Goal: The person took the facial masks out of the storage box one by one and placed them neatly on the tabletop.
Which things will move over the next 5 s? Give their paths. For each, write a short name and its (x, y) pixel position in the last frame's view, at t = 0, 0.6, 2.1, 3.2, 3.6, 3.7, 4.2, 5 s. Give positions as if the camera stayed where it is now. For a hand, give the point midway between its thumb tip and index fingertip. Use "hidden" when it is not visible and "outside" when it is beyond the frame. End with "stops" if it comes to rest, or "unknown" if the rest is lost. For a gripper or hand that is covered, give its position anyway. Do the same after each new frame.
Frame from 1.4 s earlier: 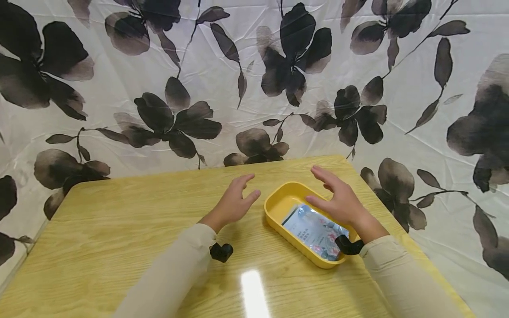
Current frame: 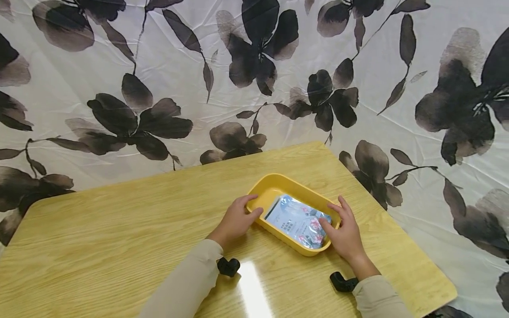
left hand: (253, 201) (250, 203) (278, 202) (280, 206) (281, 207) stops

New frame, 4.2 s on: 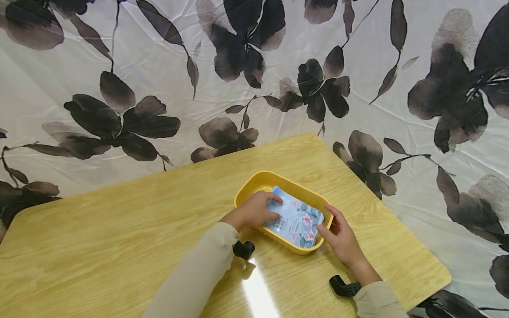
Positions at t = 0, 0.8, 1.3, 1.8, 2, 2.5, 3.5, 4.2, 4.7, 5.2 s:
blue mask packet with pink flowers: (292, 218) (289, 216) (275, 204) (253, 192) (240, 188) (211, 183) (193, 190) stops
left hand: (274, 211) (274, 207) (262, 197) (239, 187) (227, 183) (196, 178) (179, 187) (181, 188) (183, 190) (176, 187)

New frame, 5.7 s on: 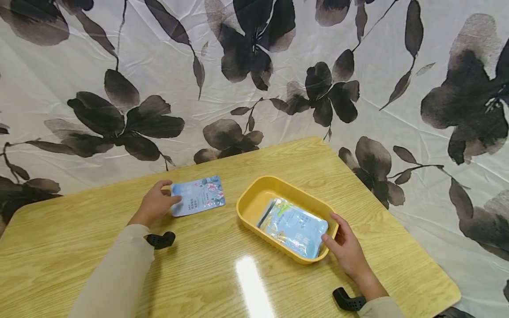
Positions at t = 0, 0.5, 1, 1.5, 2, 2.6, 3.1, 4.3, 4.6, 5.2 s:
light blue mask packet with yellow flowers: (295, 228) (295, 228) (295, 228) (295, 228) (295, 227) (295, 225) (293, 222) (229, 192) (199, 194) (192, 222)
left hand: (171, 189) (189, 178) (250, 189) (270, 208) (268, 210) (272, 209) (272, 208) (207, 186) (175, 192) (170, 218)

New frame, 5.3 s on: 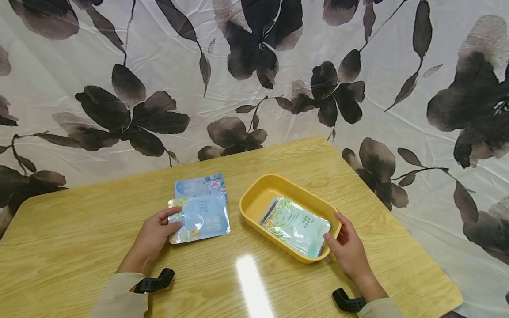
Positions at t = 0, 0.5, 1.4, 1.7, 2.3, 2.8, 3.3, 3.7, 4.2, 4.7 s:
left hand: (176, 215) (184, 218) (177, 220) (173, 221) (210, 198) (271, 194) (282, 205) (278, 206) (280, 204) (282, 210)

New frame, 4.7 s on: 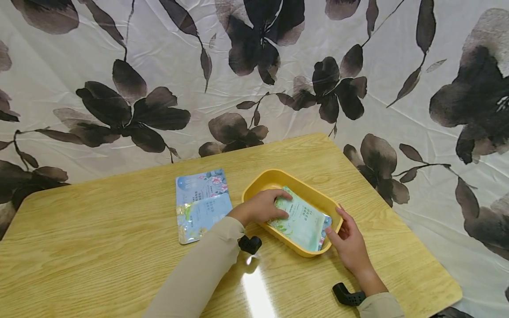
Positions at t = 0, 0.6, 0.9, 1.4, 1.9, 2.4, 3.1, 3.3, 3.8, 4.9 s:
green mask packet: (297, 218) (294, 215) (291, 208) (273, 196) (263, 195) (255, 191) (225, 196) (214, 207) (207, 234) (209, 257)
left hand: (283, 207) (281, 200) (278, 195) (266, 185) (251, 185) (236, 182) (205, 193) (193, 203) (187, 229) (190, 254)

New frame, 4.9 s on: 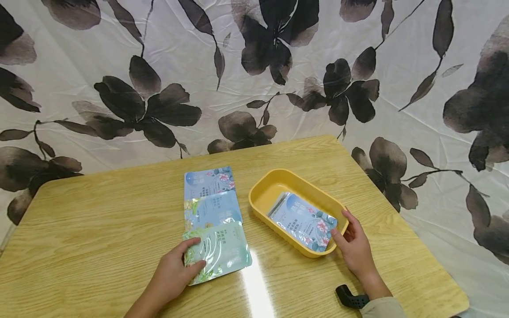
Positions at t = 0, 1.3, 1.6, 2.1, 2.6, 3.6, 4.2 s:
green mask packet: (216, 252) (220, 252) (207, 244) stops
left hand: (197, 248) (194, 248) (190, 243) (251, 217) (289, 210) stops

